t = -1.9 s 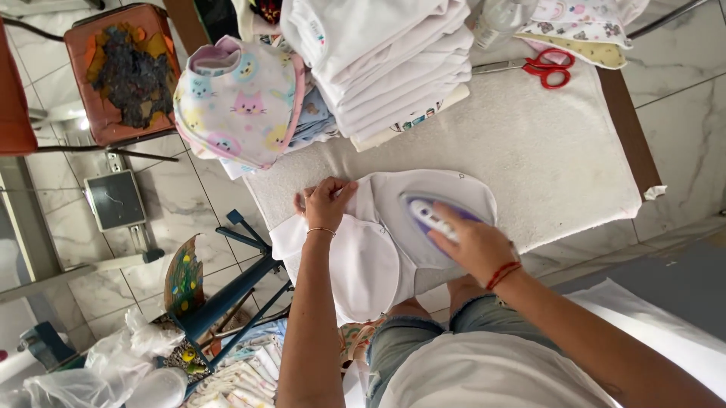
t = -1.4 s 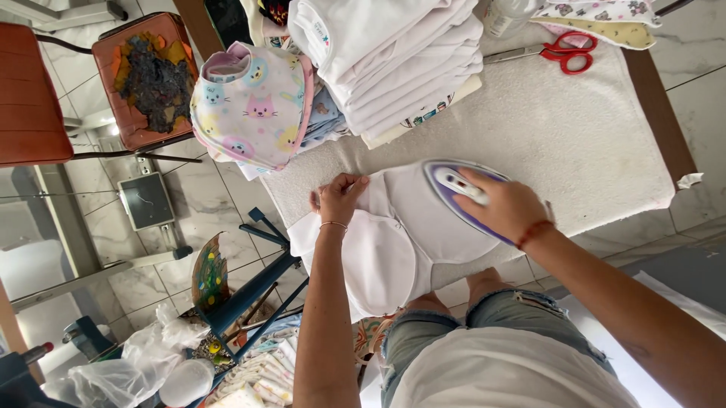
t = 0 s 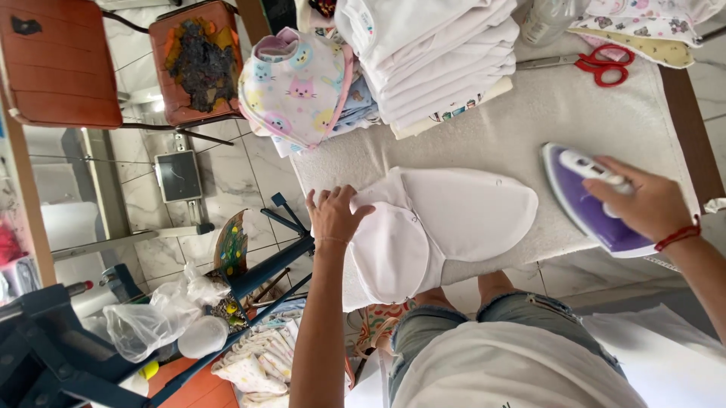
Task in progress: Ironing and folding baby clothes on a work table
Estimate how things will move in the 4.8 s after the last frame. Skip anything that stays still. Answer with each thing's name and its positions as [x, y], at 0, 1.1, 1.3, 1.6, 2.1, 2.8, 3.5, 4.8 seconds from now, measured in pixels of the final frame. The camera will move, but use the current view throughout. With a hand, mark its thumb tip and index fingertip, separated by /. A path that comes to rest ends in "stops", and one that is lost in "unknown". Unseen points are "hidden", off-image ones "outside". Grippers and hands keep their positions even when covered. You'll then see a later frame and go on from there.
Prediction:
purple and white steam iron: [598, 202] [617, 175] stops
white baby bodysuit with teddy bear print: [425, 227] [451, 348] [433, 255] [434, 206] [430, 208] [420, 211] [419, 210] [410, 213]
left hand: [375, 207]/[353, 199] [376, 403]/[364, 380] [362, 228]/[351, 214] [431, 222]/[421, 221] [462, 252]/[444, 246] [398, 238]/[395, 243] [373, 229]/[373, 235] [373, 201]/[372, 198]
right hand: [590, 185]/[600, 160] [579, 346]/[613, 352] [511, 190]/[507, 177] [482, 189]/[471, 183] [484, 226]/[489, 219] [451, 225]/[463, 226] [463, 144]/[469, 128] [378, 193]/[381, 194]

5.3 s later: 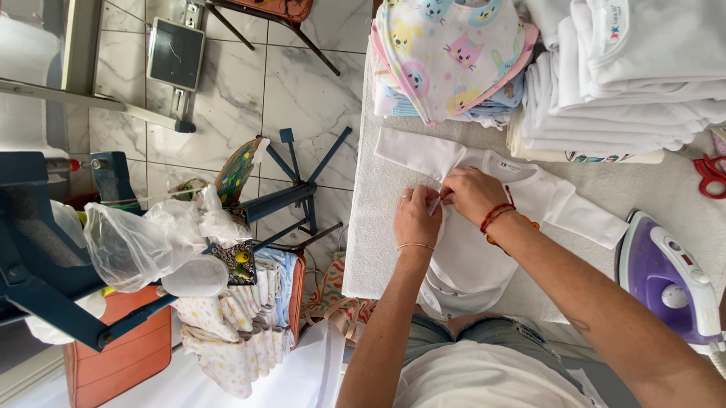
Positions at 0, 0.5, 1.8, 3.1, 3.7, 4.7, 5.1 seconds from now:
white baby bodysuit with teddy bear print: [476, 236] [475, 235] [480, 221] [476, 218] [477, 214] [485, 228] [497, 224]
left hand: [436, 206]/[432, 199] [433, 204]/[423, 197] [461, 323]/[465, 305] [452, 289]/[445, 286] [445, 286]/[446, 281] [422, 248]/[415, 244] [427, 181]/[425, 190]
right hand: [445, 201]/[448, 200] [442, 198]/[448, 181] [470, 338]/[483, 315] [473, 292]/[477, 292] [472, 287]/[478, 289] [555, 240]/[563, 243] [617, 173]/[606, 170]

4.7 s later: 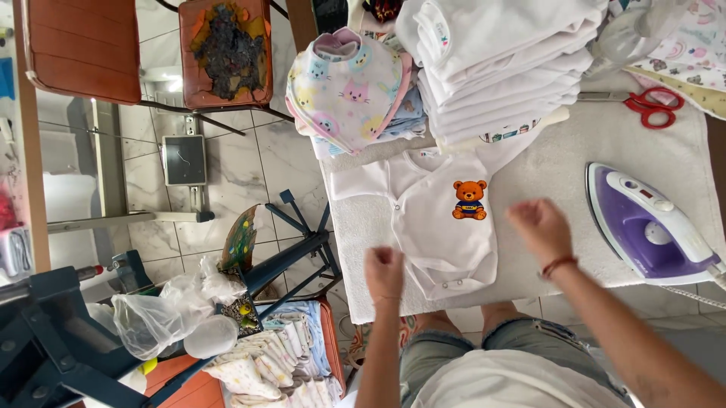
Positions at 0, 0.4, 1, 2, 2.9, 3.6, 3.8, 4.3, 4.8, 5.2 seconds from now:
white baby bodysuit with teddy bear print: [445, 221] [448, 215] [499, 272] [474, 231] [474, 231] [477, 227] [473, 225] [469, 228] [466, 232] [472, 229]
left hand: [400, 257]/[393, 255] [378, 198]/[383, 205] [320, 392]/[354, 347] [442, 260]/[443, 258] [460, 290]/[455, 278] [514, 331]/[519, 283] [498, 288]/[504, 280] [546, 307]/[554, 263] [471, 291]/[461, 267] [488, 313]/[499, 284]
right hand: [506, 212]/[518, 213] [527, 137]/[521, 138] [719, 281]/[719, 259] [515, 295]/[512, 276] [515, 315]/[514, 305] [574, 260]/[589, 261] [567, 257]/[577, 267] [585, 259]/[597, 261] [536, 299]/[523, 291] [512, 310]/[499, 279]

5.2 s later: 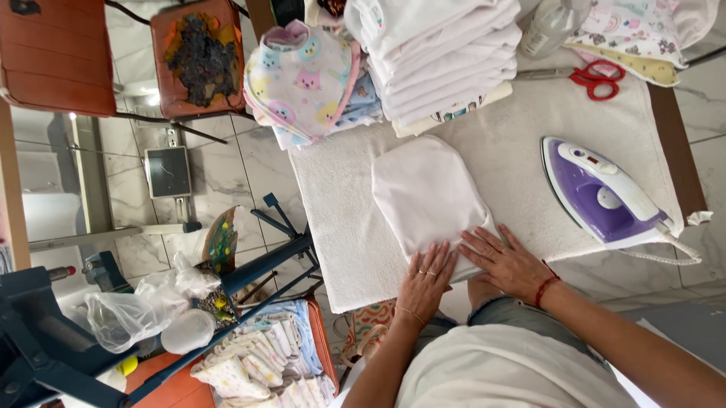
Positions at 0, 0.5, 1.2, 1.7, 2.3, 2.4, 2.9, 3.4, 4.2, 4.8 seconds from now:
white baby bodysuit with teddy bear print: [431, 204] [427, 212] [431, 217] [433, 214] [433, 212] [434, 222] stops
left hand: [453, 284]/[458, 254] [425, 282]/[439, 271] [375, 230]/[369, 216] [408, 199]/[394, 193] [393, 191]/[381, 186] [380, 191]/[384, 184] [385, 205]/[382, 191] [379, 193]/[387, 192] [371, 213]/[379, 190] [368, 208]/[381, 206]
right hand: [472, 278]/[457, 248] [487, 271]/[465, 261] [475, 215]/[470, 193] [439, 176]/[441, 164] [450, 165]/[444, 152] [456, 175]/[448, 169] [462, 179]/[448, 166] [457, 172]/[444, 171] [464, 180]/[450, 164] [474, 176]/[461, 181]

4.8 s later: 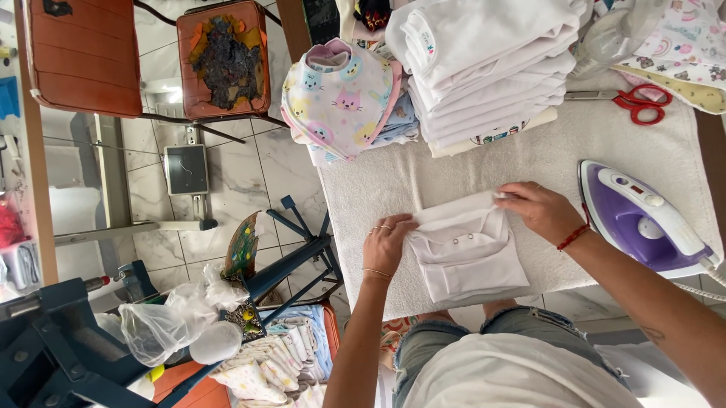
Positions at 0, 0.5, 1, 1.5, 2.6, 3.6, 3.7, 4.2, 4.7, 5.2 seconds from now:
white baby bodysuit with teddy bear print: [467, 249] [473, 253] [473, 260] [466, 255] [469, 248] [464, 251] [464, 244] [456, 222] [446, 226] [457, 225]
left hand: [404, 228]/[416, 227] [434, 241]/[445, 238] [456, 221]/[460, 209] [439, 232]/[428, 203] [420, 224]/[405, 221] [442, 306]/[460, 277] [439, 287]/[450, 264] [415, 218]/[408, 227] [413, 213]/[400, 209] [435, 244]/[430, 227]
right hand: [515, 200]/[501, 204] [502, 230]/[479, 229] [470, 222]/[459, 215] [471, 231]/[469, 194] [485, 209]/[491, 187] [509, 280]/[494, 263] [501, 252]/[489, 242] [496, 200]/[508, 191] [468, 225]/[465, 194] [495, 197]/[485, 189]

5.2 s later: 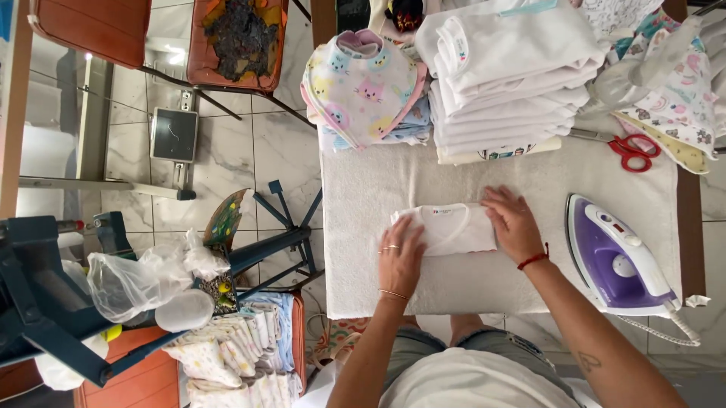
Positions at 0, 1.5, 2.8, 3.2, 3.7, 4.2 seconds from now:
purple and white steam iron: [619, 255] [431, 242] [592, 266] hidden hidden hidden
white baby bodysuit with teddy bear print: [448, 229] [421, 257] [449, 247] [305, 355] outside outside
left hand: [423, 244]/[422, 227] [365, 297]/[371, 295] [424, 243]/[418, 247] [294, 363]/[289, 356] outside [225, 401]/[243, 389]
right hand: [486, 209]/[479, 201] [416, 237]/[415, 212] [509, 259]/[501, 257] [428, 302]/[425, 297] [293, 325]/[291, 313] [336, 301]/[334, 289]

